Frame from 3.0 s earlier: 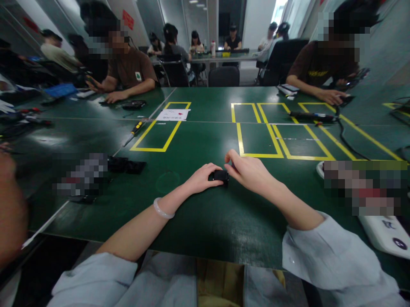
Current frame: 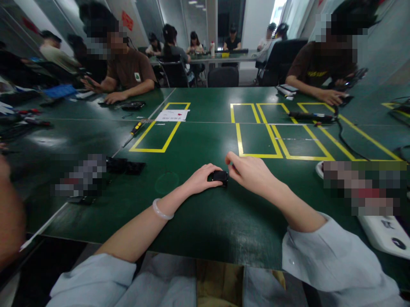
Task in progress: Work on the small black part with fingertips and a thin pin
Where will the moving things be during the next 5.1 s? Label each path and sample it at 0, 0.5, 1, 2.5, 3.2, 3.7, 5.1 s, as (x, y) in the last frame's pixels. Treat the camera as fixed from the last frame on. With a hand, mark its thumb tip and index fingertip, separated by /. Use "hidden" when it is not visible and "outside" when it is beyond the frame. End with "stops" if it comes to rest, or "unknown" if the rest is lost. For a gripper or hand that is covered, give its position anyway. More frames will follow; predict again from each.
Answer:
left hand: (222, 184)/(223, 174) (223, 184)/(223, 174) (223, 184)/(223, 174) (213, 170)/(216, 171) stops

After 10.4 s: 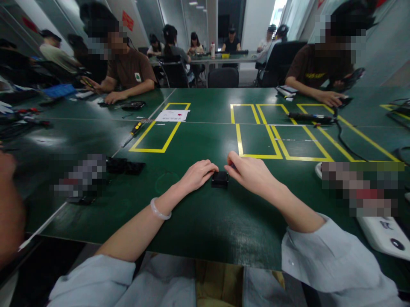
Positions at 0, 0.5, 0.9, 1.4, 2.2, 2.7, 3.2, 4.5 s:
left hand: (214, 173)/(217, 173) (214, 174)/(218, 173) (214, 173)/(218, 172) (213, 173)/(218, 172) (220, 184)/(219, 173) stops

